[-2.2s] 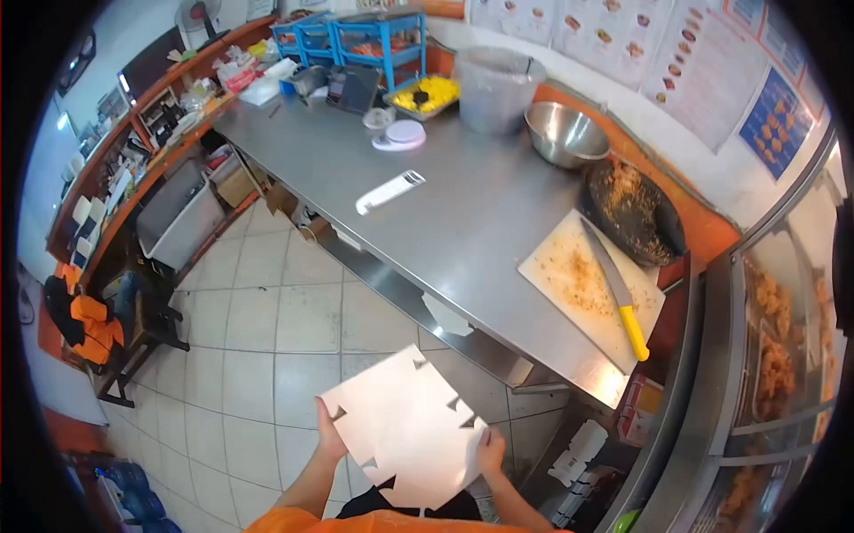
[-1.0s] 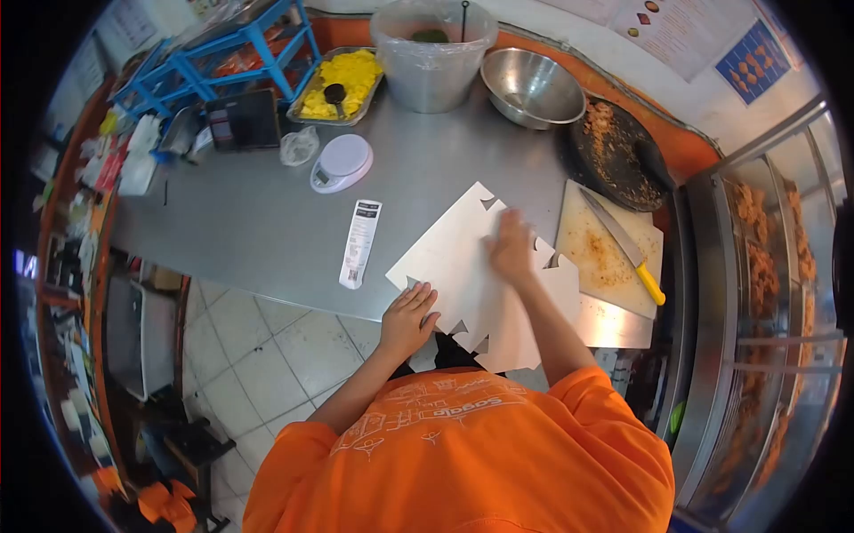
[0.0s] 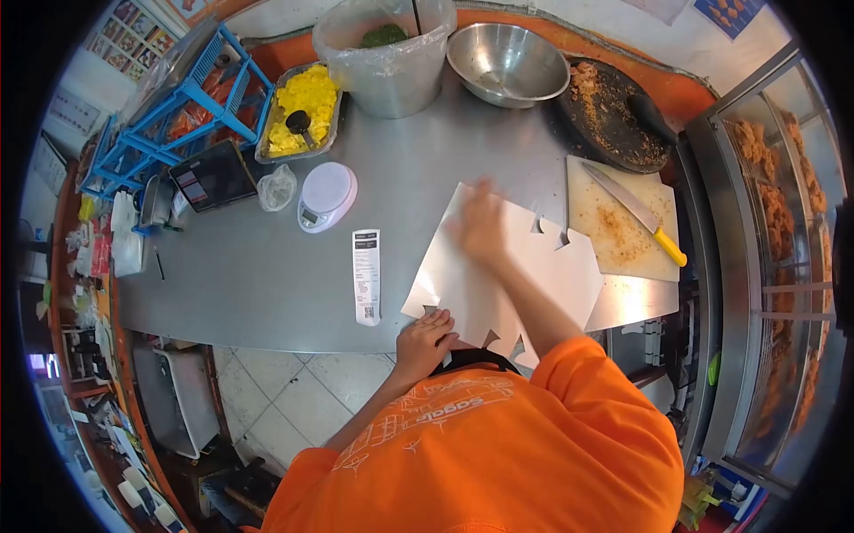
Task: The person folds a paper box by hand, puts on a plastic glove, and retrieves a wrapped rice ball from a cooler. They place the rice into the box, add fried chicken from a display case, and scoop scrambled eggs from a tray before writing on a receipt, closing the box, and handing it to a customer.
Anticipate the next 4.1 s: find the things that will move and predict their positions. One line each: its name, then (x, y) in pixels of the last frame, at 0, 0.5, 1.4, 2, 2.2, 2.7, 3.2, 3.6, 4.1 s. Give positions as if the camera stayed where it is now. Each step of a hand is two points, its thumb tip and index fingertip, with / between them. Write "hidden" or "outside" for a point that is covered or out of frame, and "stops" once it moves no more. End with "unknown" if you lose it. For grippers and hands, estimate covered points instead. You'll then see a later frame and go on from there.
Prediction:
foldable paper food box: (502, 272) (499, 268) (505, 271) (504, 273) (508, 272) (510, 277) (493, 288) stops
left hand: (454, 336)/(451, 322) (453, 335)/(450, 323) (455, 333)/(452, 321) (455, 332)/(451, 320) (456, 332)/(452, 319) (455, 333)/(452, 320) (487, 306)/(481, 268) (486, 308)/(463, 253) (485, 306)/(461, 254)
right hand: (447, 223)/(460, 187) (407, 225)/(416, 185) (418, 205)/(433, 167) (484, 261)/(496, 225) (479, 276)/(504, 242) (479, 300)/(502, 265) (513, 277)/(517, 252) (485, 258)/(490, 251) (481, 259)/(492, 251)

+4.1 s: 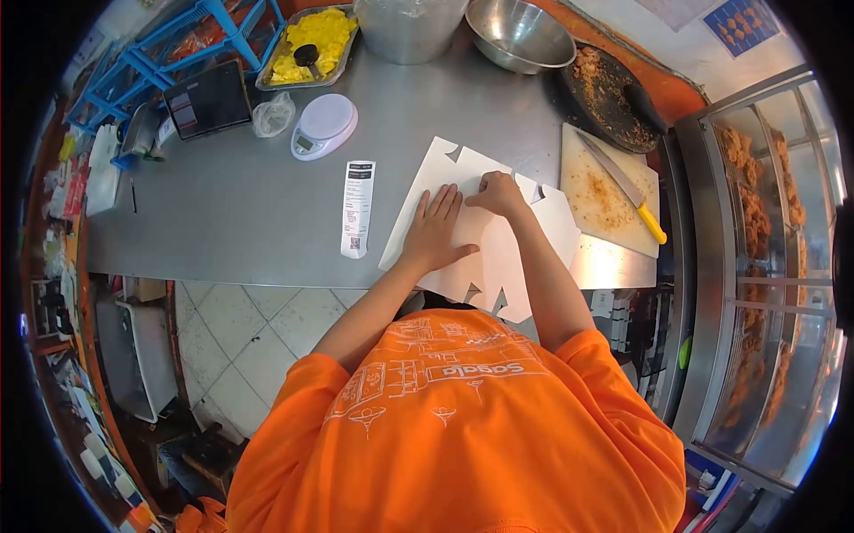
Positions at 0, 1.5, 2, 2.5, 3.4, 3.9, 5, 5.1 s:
foldable paper food box: (483, 232) (487, 226) (482, 228) (479, 229) (487, 231) (492, 236) (429, 254) (430, 253)
left hand: (476, 248)/(457, 193) (424, 281)/(421, 262) (426, 278)/(421, 260) (425, 279)/(421, 259) (425, 278)/(421, 261) (425, 280)/(420, 263) (448, 255)/(445, 216) (448, 256)/(445, 217)
right hand: (473, 203)/(485, 197) (426, 182)/(433, 150) (429, 170)/(422, 148) (431, 174)/(425, 154) (428, 164)/(439, 130) (432, 180)/(450, 149) (477, 234)/(497, 205) (488, 217)/(514, 194)

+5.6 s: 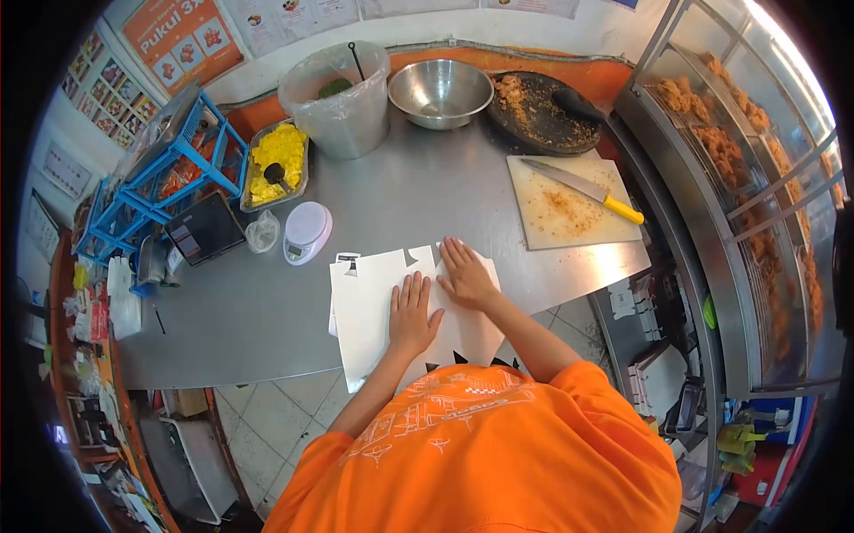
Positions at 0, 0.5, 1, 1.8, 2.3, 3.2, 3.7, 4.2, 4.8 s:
foldable paper food box: (422, 314) (421, 313) (423, 312) (421, 311) (421, 311) (421, 310) (418, 308) (411, 302) (436, 267)
right hand: (441, 276)/(444, 244) (466, 308)/(478, 272) (491, 280)/(496, 256) (492, 282)/(492, 267) (492, 283)/(487, 267) (461, 270)/(451, 247) (460, 267)/(457, 250) (451, 278)/(450, 255) (429, 318)/(422, 286)

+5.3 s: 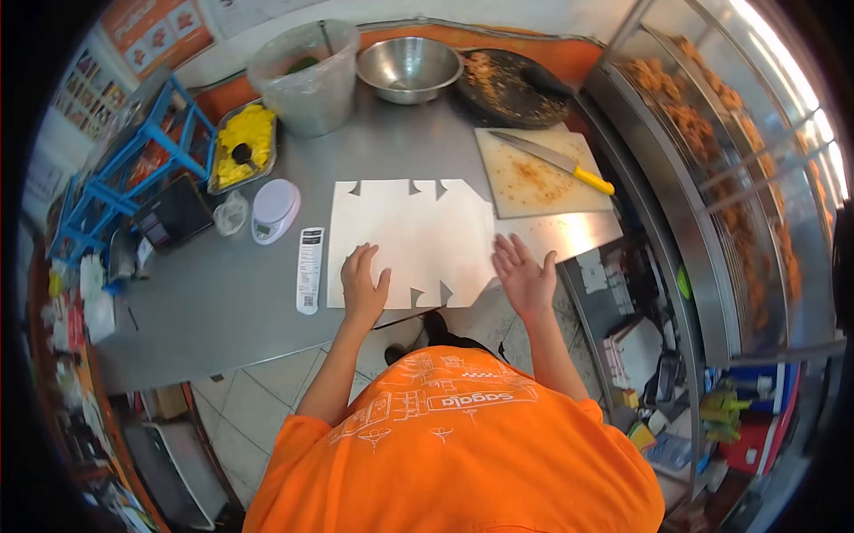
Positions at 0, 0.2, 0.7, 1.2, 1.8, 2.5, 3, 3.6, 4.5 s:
foldable paper food box: (411, 243) (410, 247) (410, 247) (410, 247) (412, 247) (406, 245) (407, 238) (400, 240) (399, 225)
left hand: (387, 272)/(378, 251) (437, 254)/(440, 251) (591, 346)/(599, 309) (594, 322)/(597, 312) (455, 298)/(440, 267) (452, 302)/(440, 269) (410, 276)/(375, 249) stops
right hand: (556, 249)/(509, 235) (558, 266)/(502, 249) (604, 317)/(568, 298) (575, 356)/(593, 316) (491, 303)/(487, 278) (472, 284)/(471, 266) (380, 220)/(384, 193) (384, 188)/(398, 154) (354, 196)/(349, 173)

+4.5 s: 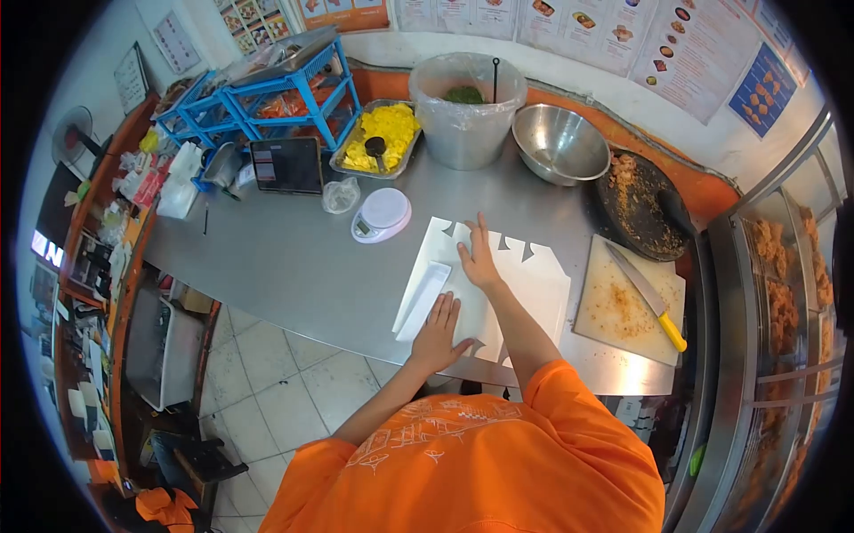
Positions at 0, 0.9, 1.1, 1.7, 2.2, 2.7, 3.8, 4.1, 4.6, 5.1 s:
foldable paper food box: (484, 290) (482, 291) (488, 298) (484, 299) (476, 296) (476, 296) (464, 282) (473, 305) (475, 304) (471, 256)
printed paper receipt: (422, 301) (409, 271) (416, 266) (377, 287) (354, 282) (356, 262) (332, 291) stops
lavender kitchen scale: (382, 215) (382, 215) (382, 215) (382, 215) (370, 219) (370, 222) (369, 232) stops
left hand: (472, 340)/(455, 301) (401, 261)/(389, 234) (411, 292)/(394, 278) (360, 312)/(344, 279) (355, 295)/(357, 277) (357, 277)/(359, 261) (302, 288)/(340, 214) (341, 313)/(378, 247) (431, 313)/(412, 277) (437, 391)/(439, 292)
right hand: (458, 245)/(464, 221) (484, 346)/(493, 321) (483, 357)/(491, 330) (480, 351)/(488, 328) (367, 219)/(385, 184) (375, 231)/(395, 187) (545, 276)/(565, 238) (545, 304)/(558, 272) (514, 322)/(529, 299) (460, 347)/(457, 318)

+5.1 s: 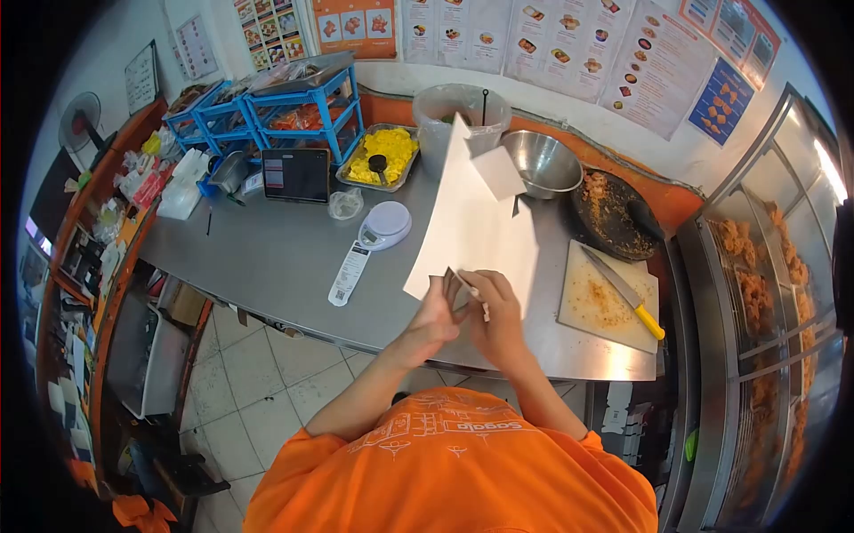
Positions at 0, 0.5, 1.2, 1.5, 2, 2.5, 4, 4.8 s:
foldable paper food box: (474, 229) (445, 309) (458, 345) (465, 361) (476, 304) (480, 320) (456, 324) (468, 337)
left hand: (455, 324)/(451, 253) (414, 286)/(412, 268) (437, 323)/(431, 314) (448, 346)/(444, 348) (408, 293)/(409, 321) (450, 320)/(436, 330) (431, 304)/(437, 298) (451, 337)/(457, 319)
right hand: (467, 302)/(466, 273) (463, 304)/(455, 308) (459, 340)/(459, 349) (458, 356)/(463, 361) (499, 315)/(490, 290) (483, 318)/(485, 304) (487, 351)/(483, 343) (468, 348)/(458, 350)

